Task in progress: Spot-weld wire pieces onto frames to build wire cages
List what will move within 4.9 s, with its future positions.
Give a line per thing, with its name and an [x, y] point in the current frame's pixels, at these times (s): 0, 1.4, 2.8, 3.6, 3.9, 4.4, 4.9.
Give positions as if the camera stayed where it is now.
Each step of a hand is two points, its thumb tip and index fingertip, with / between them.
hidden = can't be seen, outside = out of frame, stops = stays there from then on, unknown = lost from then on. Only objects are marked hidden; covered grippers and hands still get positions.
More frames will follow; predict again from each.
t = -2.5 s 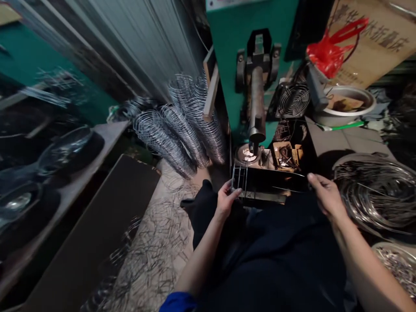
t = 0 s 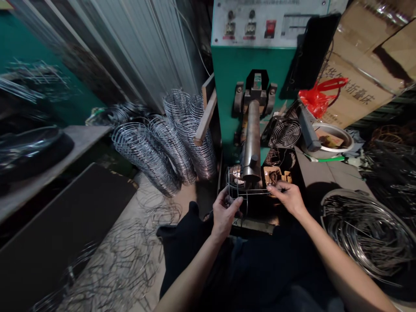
wire cage frame: [237, 188] hidden [232, 195] [239, 202] stops
bent wire piece: hidden hidden hidden [271, 207] [262, 202] [259, 197] [259, 195]
right hand: [268, 187]/[282, 197] [386, 295]/[388, 297] [334, 223]/[337, 221] [294, 199]/[300, 210] [277, 199]/[290, 210] [271, 195]/[284, 205] [270, 191]/[286, 200]

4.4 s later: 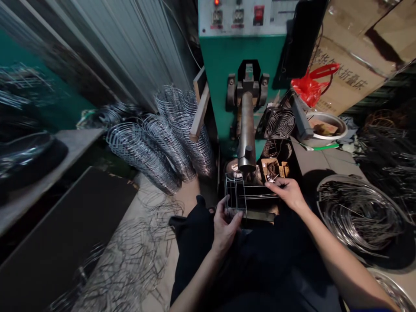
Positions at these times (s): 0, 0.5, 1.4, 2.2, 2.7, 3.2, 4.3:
wire cage frame: [235, 193] [236, 194] [236, 189] [228, 225] [233, 194] [234, 191] [236, 190]
left hand: [241, 211]/[229, 197] [242, 207]/[230, 194] [242, 206]/[230, 193] [231, 248]/[226, 230] [238, 214]/[227, 194] [239, 208]/[226, 191] [242, 204]/[230, 188]
right hand: [267, 184]/[280, 193] [266, 180]/[282, 188] [268, 179]/[282, 187] [274, 231]/[273, 227] [276, 185]/[286, 190] [270, 180]/[283, 185] [280, 182]/[282, 182]

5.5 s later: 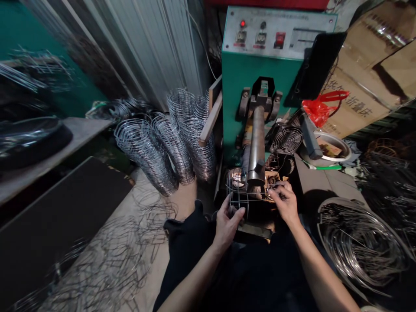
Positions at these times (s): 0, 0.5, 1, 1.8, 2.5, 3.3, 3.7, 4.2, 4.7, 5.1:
wire cage frame: [239, 194] [242, 196] [258, 282] [253, 293] [253, 285] [253, 272] [255, 273] [257, 271] [258, 274] [256, 269]
left hand: [243, 208]/[231, 192] [245, 208]/[234, 192] outside/[236, 291] [237, 226]/[240, 227] [239, 211]/[240, 213] [233, 199]/[236, 202] [235, 197]/[236, 202] [235, 198]/[237, 202] [237, 198]/[238, 202] [207, 234]/[214, 238]
right hand: [270, 191]/[275, 199] [272, 191]/[276, 197] [296, 235]/[288, 228] [267, 229]/[261, 226] [268, 216]/[261, 215] [264, 201]/[259, 201] [264, 199]/[259, 200] [264, 199]/[260, 200] [265, 198]/[265, 207] [271, 211]/[272, 217]

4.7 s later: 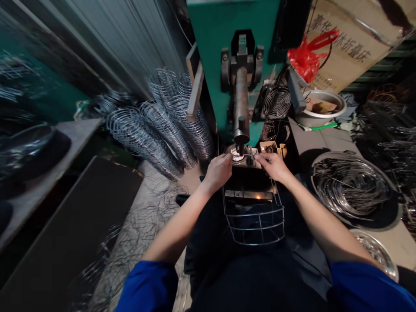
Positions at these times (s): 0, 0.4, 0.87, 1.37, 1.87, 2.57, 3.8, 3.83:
wire cage frame: [254, 213] [252, 210] [243, 209] [241, 187] [230, 180] [226, 174] [216, 163] [216, 162]
left hand: [230, 162]/[232, 165] [208, 192]/[216, 196] [237, 217]/[228, 207] [247, 205]/[233, 194] [240, 199]/[225, 190] [237, 190]/[222, 182] [227, 176]/[213, 170] [227, 175]/[213, 169]
right hand: [255, 156]/[257, 166] [260, 165]/[264, 172] [314, 200]/[312, 192] [343, 240]/[351, 250] [354, 221]/[356, 225] [256, 175]/[248, 172] [246, 160]/[244, 161] [247, 159]/[245, 160]

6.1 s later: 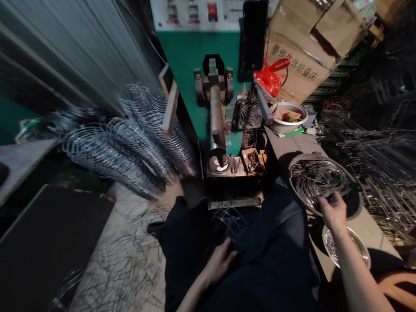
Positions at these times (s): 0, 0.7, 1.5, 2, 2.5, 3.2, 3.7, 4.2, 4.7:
wire cage frame: [229, 223] [213, 206] [197, 187] [193, 182] [193, 180] [195, 180] [194, 172] [196, 178] [25, 311]
left hand: [237, 252]/[237, 241] [212, 214]/[208, 205] [198, 197]/[191, 189] [195, 194]/[188, 186] [194, 190]/[189, 183] [193, 188]/[189, 182] [192, 179]/[189, 173] [193, 182]/[191, 176] [58, 294]/[34, 308]

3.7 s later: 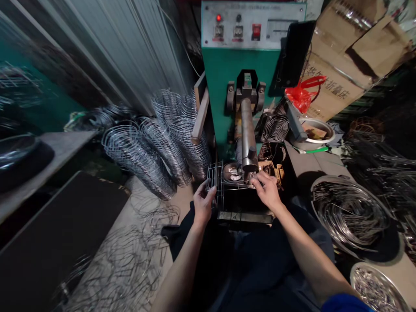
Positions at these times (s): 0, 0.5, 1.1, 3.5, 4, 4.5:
wire cage frame: [217, 182] [219, 188] [46, 297] hidden hidden hidden
wire cage frame: hidden hidden hidden [239, 214] [254, 228] [245, 216]
left hand: [215, 189]/[211, 181] [216, 193]/[213, 185] [76, 285]/[53, 294] [235, 229]/[233, 227] [252, 238]/[247, 238] [242, 221]/[237, 223]
right hand: [252, 180]/[254, 186] [255, 187]/[257, 194] [232, 239]/[230, 238] [367, 284]/[371, 291] [332, 215]/[334, 215] [354, 207]/[349, 204]

